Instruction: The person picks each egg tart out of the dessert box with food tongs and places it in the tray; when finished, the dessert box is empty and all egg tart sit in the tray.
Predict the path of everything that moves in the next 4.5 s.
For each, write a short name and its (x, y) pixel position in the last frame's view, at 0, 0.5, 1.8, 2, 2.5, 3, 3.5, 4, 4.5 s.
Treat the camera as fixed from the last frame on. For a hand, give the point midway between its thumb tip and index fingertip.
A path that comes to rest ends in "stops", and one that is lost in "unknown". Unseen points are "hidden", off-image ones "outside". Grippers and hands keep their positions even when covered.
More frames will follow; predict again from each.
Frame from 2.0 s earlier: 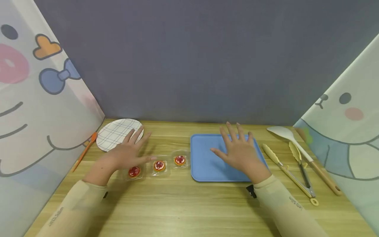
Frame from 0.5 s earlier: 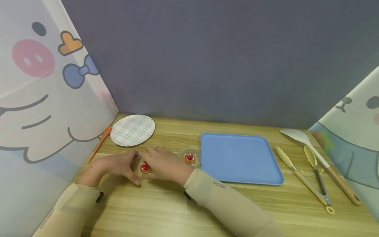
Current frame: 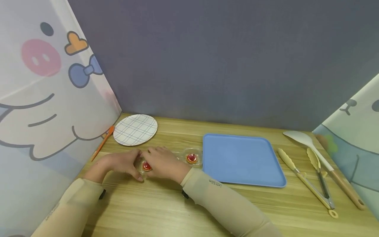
clear plastic dome lid: (147, 166) (146, 164) (147, 162) (148, 161) (142, 167) (137, 191) (131, 201) (127, 204) (126, 203)
right hand: (140, 170) (141, 168) (141, 164) (141, 162) (134, 174) (127, 196) (124, 199) (122, 191) (122, 194)

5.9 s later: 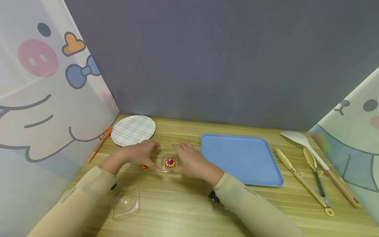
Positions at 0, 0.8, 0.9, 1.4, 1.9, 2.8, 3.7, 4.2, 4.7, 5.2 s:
clear plastic dome lid: (170, 163) (169, 163) (169, 163) (169, 163) (169, 163) (169, 161) (169, 163) (162, 194) (158, 201) (156, 201)
left hand: (157, 160) (163, 168) stops
right hand: (168, 159) (166, 166) (166, 167) (165, 166) (165, 165) (165, 164) (163, 169) (155, 187) (153, 196) (154, 197)

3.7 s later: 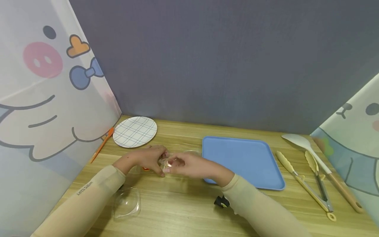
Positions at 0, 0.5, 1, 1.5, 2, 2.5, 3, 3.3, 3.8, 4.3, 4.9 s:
clear plastic dome lid: (170, 164) (163, 195) (158, 202) stops
left hand: (164, 170) (163, 169) (164, 170) (163, 170) (163, 169) (170, 164) (179, 165) (183, 166) stops
right hand: (163, 170) (156, 187) (153, 196) (154, 197) (159, 188) (181, 167) (193, 159) (191, 161) stops

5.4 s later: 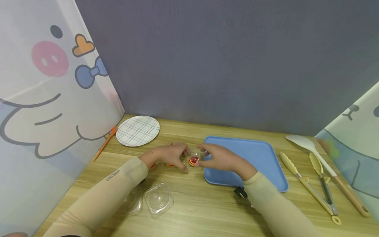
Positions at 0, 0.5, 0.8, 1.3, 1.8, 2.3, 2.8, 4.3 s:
clear plastic dome lid: (196, 157) (191, 180) (189, 191) (187, 196) (186, 199) stops
left hand: (188, 166) (188, 166) (188, 166) (188, 166) (188, 166) (188, 165) (188, 165) (143, 165)
right hand: (195, 157) (187, 183) (184, 189) (183, 186) (185, 185) (187, 186) (191, 179) (274, 156)

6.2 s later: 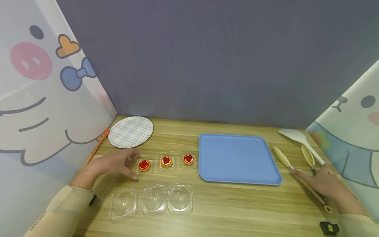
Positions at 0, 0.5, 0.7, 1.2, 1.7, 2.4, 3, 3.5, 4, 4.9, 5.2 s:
yellow-tipped metal food tongs: (307, 176) (307, 176) (307, 176) (307, 175) (306, 171) (304, 161) (294, 157) (272, 148) (245, 149) (196, 149) (191, 150)
right hand: (318, 170) (316, 173) (316, 172) (313, 171) (311, 169) (311, 162) (305, 152) (276, 144) (244, 147) (191, 153) (184, 152)

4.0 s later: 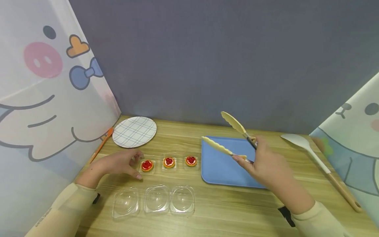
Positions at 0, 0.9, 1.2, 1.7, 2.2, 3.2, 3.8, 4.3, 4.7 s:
yellow-tipped metal food tongs: (249, 151) (200, 150) (194, 151) (186, 154) (178, 156) (173, 155) stops
right hand: (248, 149) (194, 154) (187, 153) (179, 158) (172, 162) (164, 162) stops

